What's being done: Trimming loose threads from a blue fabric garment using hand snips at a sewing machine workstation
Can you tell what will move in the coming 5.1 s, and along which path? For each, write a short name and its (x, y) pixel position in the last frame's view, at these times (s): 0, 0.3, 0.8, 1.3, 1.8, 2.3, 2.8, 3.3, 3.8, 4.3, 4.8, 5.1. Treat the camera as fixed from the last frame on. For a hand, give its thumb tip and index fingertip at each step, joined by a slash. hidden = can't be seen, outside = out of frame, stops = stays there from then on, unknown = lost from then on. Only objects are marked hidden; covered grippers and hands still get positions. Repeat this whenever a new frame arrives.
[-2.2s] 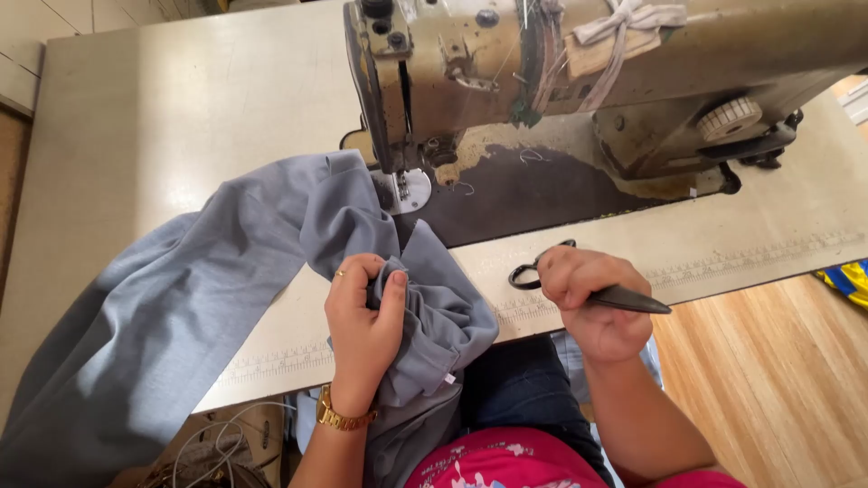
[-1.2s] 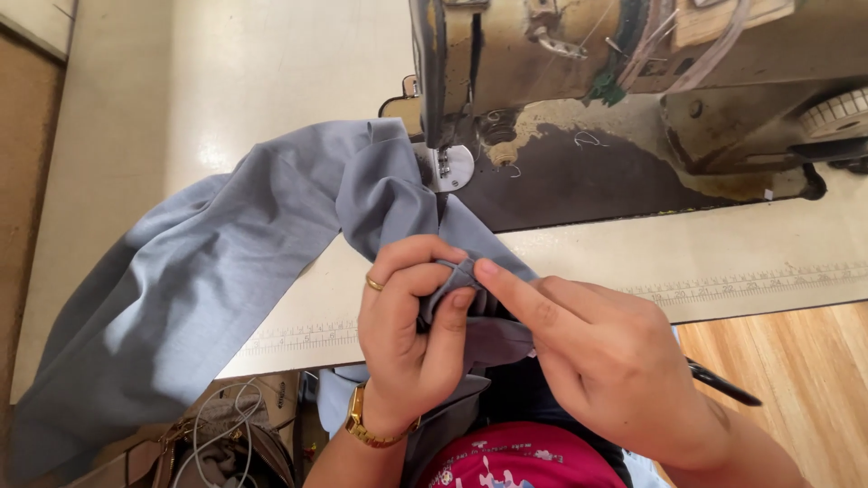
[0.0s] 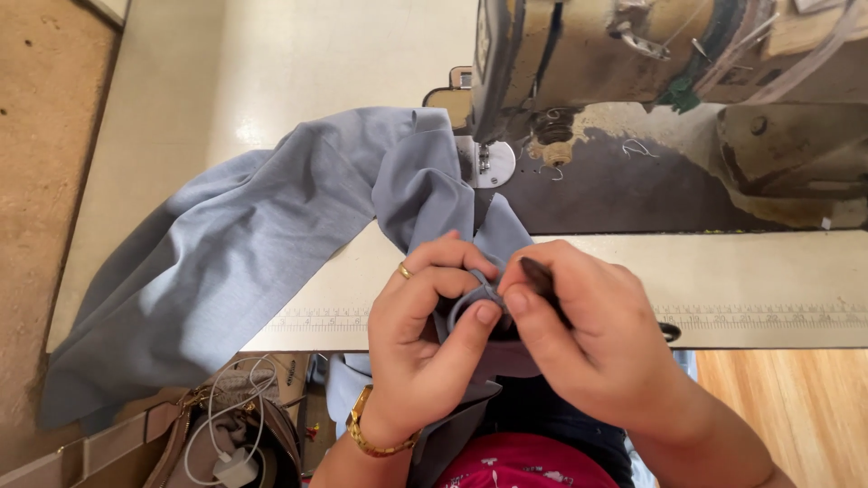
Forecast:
black-handled scissors: (576, 296) (565, 274) (562, 265) (675, 351) (695, 363) (679, 362) (653, 333) (684, 373) (680, 371) (638, 360) (642, 262) (664, 337)
left hand: (487, 303)/(484, 305) (495, 303)/(482, 307) (475, 290)/(461, 296) (482, 290)/(466, 299) (491, 295)/(479, 307) (495, 302)/(487, 312) (494, 314)/(481, 321) (493, 307)/(481, 317) (499, 317)/(486, 328) (499, 324)/(487, 333) (472, 312)/(459, 312) (477, 309)/(464, 312)
right hand: (519, 288)/(514, 295) (525, 282)/(530, 296) (562, 278)/(496, 233) (567, 315)/(525, 278) (568, 314)/(529, 278) (562, 328)/(533, 289) (546, 318)/(531, 321) (553, 328)/(535, 296) (551, 331)/(539, 305) (540, 325)/(531, 326) (690, 241)/(669, 225) (559, 311)/(522, 283)

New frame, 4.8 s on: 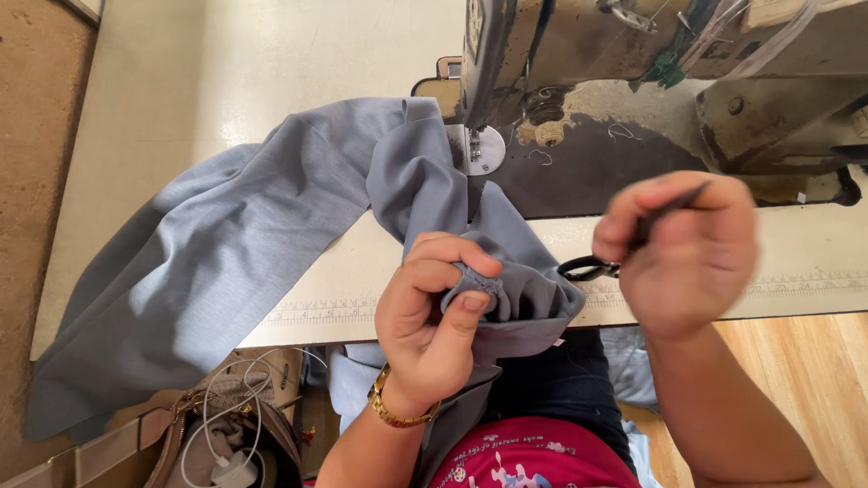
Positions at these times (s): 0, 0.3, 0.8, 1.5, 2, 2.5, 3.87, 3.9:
black-handled scissors: (635, 237) (660, 305) (683, 324) (693, 332) (702, 336) (577, 284) (695, 348) (695, 347)
left hand: (473, 292)/(459, 294) (478, 289)/(465, 294) (487, 288)/(481, 302) (491, 287)/(486, 300) (491, 293)/(476, 301) (486, 304)/(482, 307) (472, 321)/(472, 325) (472, 321)/(470, 326)
right hand: (679, 213)/(659, 200) (557, 288)/(520, 263) (563, 291)/(518, 266) (545, 296)/(526, 268) (537, 299)/(523, 274) (508, 286)/(515, 292) (557, 331)/(517, 295) (558, 333)/(521, 295)

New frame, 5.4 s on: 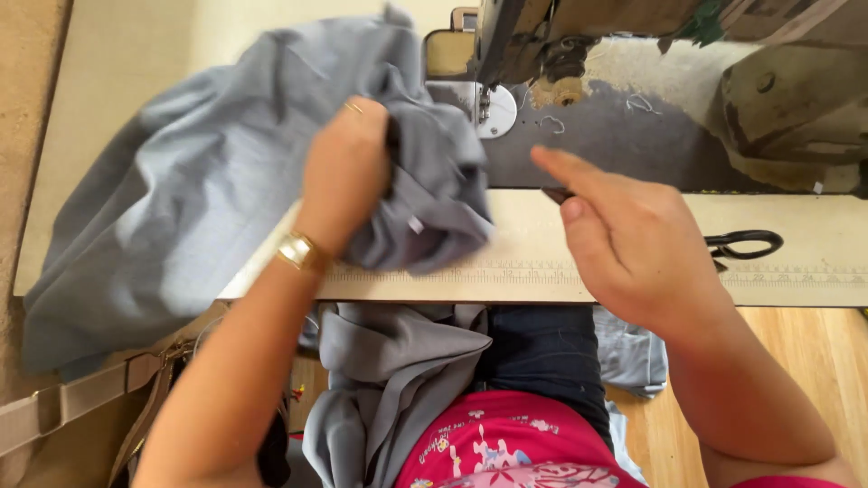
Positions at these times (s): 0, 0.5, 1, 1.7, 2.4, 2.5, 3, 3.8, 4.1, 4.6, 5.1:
blue-gray fabric garment: (285, 169) (336, 176) (358, 161) (363, 162) (363, 163) (362, 163) (358, 162) (352, 165) (356, 166) (364, 167) (361, 171)
black-handled scissors: (671, 233) (565, 233) (621, 268) (553, 295) (580, 292) (585, 291) (628, 275) (593, 272) (601, 253) (576, 265) (658, 308)
left hand: (367, 137)/(377, 134) (448, 230)/(442, 238) (457, 236)/(453, 236) (467, 247)/(476, 248) (474, 241)/(481, 256) (474, 240)/(481, 255) (464, 237)/(468, 245) (480, 292)/(489, 260) (474, 274)/(461, 268) (490, 276)/(480, 275) (477, 259)/(471, 262)
right hand: (574, 206)/(543, 154) (488, 230)/(481, 220) (552, 267)/(515, 216) (521, 276)/(494, 259) (513, 270)/(490, 275) (513, 268)/(487, 265) (531, 265)/(496, 257) (536, 264)/(525, 257) (540, 261)/(551, 220) (554, 275)/(516, 255) (546, 281)/(507, 250)

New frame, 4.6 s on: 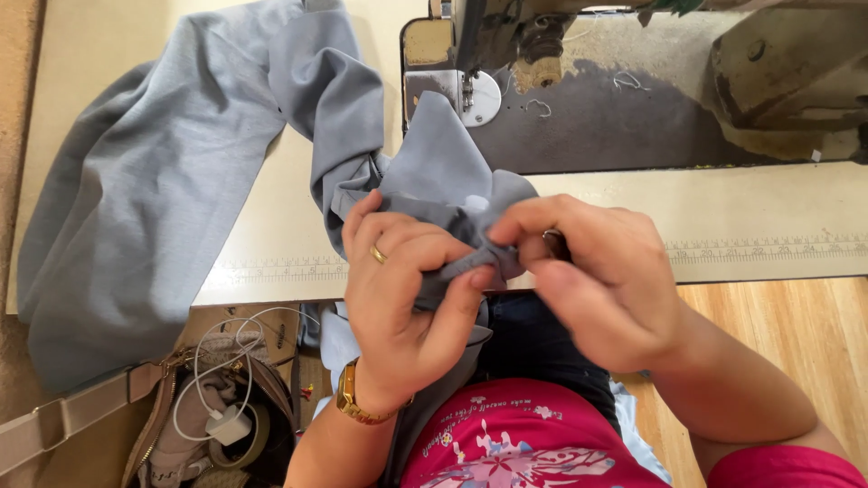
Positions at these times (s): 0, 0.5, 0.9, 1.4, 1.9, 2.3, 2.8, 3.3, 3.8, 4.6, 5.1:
blue-gray fabric garment: (342, 160) (339, 164) (340, 162) (342, 153) (336, 157) (338, 151) (326, 146) stops
black-handled scissors: (563, 247) (648, 286) (608, 279) (625, 234) (629, 181) (646, 193) (637, 146) stops
left hand: (477, 263)/(467, 263) (464, 248)/(458, 251) (476, 261)/(461, 264) (480, 242)/(468, 251) (485, 247)/(474, 244) (442, 199)/(436, 208) (430, 213)/(426, 209) (434, 223)/(442, 216) (439, 225)/(444, 223) (418, 248)/(442, 248) (427, 230)/(441, 236)
right hand: (543, 259)/(504, 241) (536, 266)/(493, 236) (521, 278)/(495, 241) (524, 244)/(501, 219) (514, 217)/(523, 223) (542, 202)/(532, 184) (561, 125)/(563, 110) (463, 248)/(479, 186) (569, 160)/(536, 195) (502, 214)/(477, 220) (502, 200)/(482, 165)

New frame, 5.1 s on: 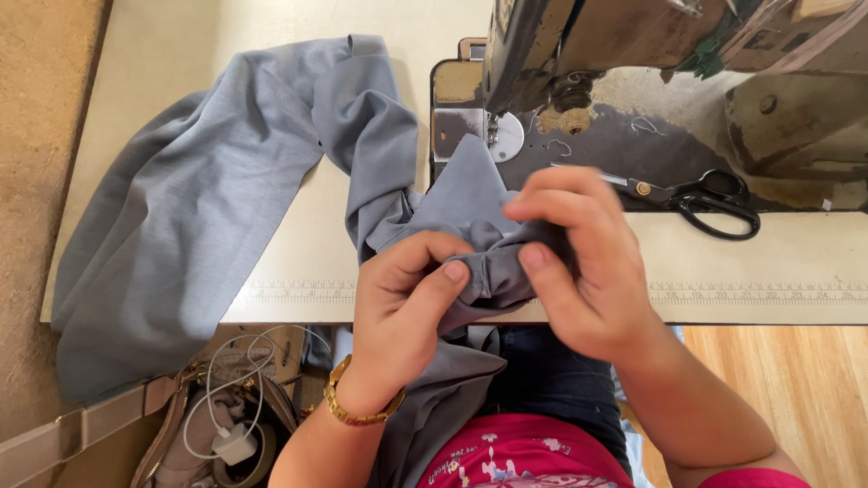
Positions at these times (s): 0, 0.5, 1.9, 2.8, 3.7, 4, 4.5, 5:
blue-gray fabric garment: (376, 180) (383, 182) (383, 185) (390, 185) (388, 184) (386, 186) (386, 158) (395, 174)
black-handled scissors: (660, 194) (660, 194) (660, 194) (691, 305) (716, 337) (721, 329) (715, 277) (651, 216)
left hand: (460, 264)/(472, 270) (478, 280)/(484, 287) (492, 309)/(486, 306) (481, 290)/(474, 285) (501, 302)/(493, 299) (498, 288)/(501, 284) (419, 247)/(417, 196) (488, 253)/(470, 255)
right hand: (535, 241)/(517, 208) (510, 267)/(512, 271) (524, 300)/(523, 298) (583, 302)/(558, 280) (563, 307)/(522, 275) (570, 301)/(527, 268) (645, 248)/(633, 239) (593, 205)/(588, 176)

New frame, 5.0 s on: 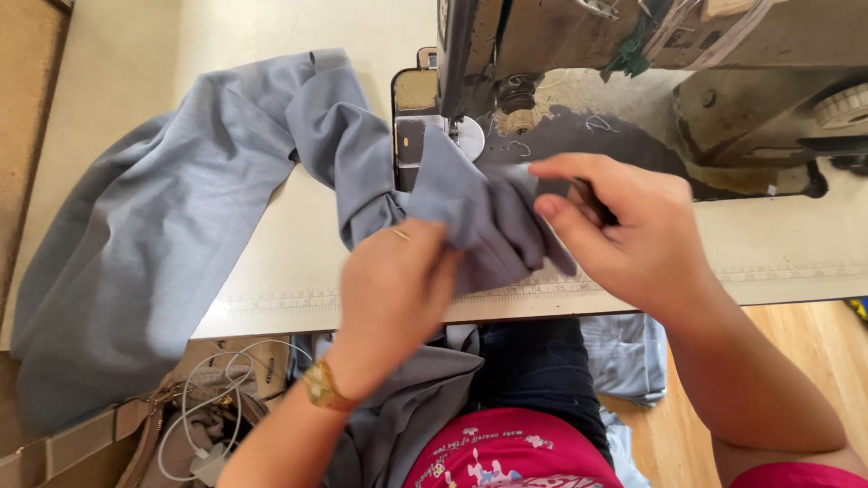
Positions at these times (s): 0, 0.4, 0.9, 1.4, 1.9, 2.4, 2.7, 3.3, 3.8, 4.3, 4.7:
blue-gray fabric garment: (355, 179) (338, 161) (338, 172) (342, 173) (338, 162) (303, 212) (364, 187) (367, 186) (365, 192) (369, 194) (374, 196)
black-handled scissors: (597, 206) (614, 206) (612, 196) stops
left hand: (451, 251)/(433, 254) (421, 226)/(424, 209) (440, 256)/(420, 245) (447, 258)/(429, 274) (377, 211)/(379, 221) (462, 318)/(421, 239) (456, 275)/(392, 241) (447, 271)/(413, 246) (420, 252)/(441, 232) (441, 237)/(443, 233) (447, 237)/(451, 240)
right hand: (545, 199)/(537, 172) (549, 182)/(523, 161) (461, 255)/(460, 243) (471, 255)/(442, 198) (490, 235)/(493, 176) (415, 301)/(437, 207) (477, 243)/(456, 230) (485, 251)/(450, 232) (470, 228)/(455, 219) (478, 208)/(460, 209) (473, 210)/(468, 216)

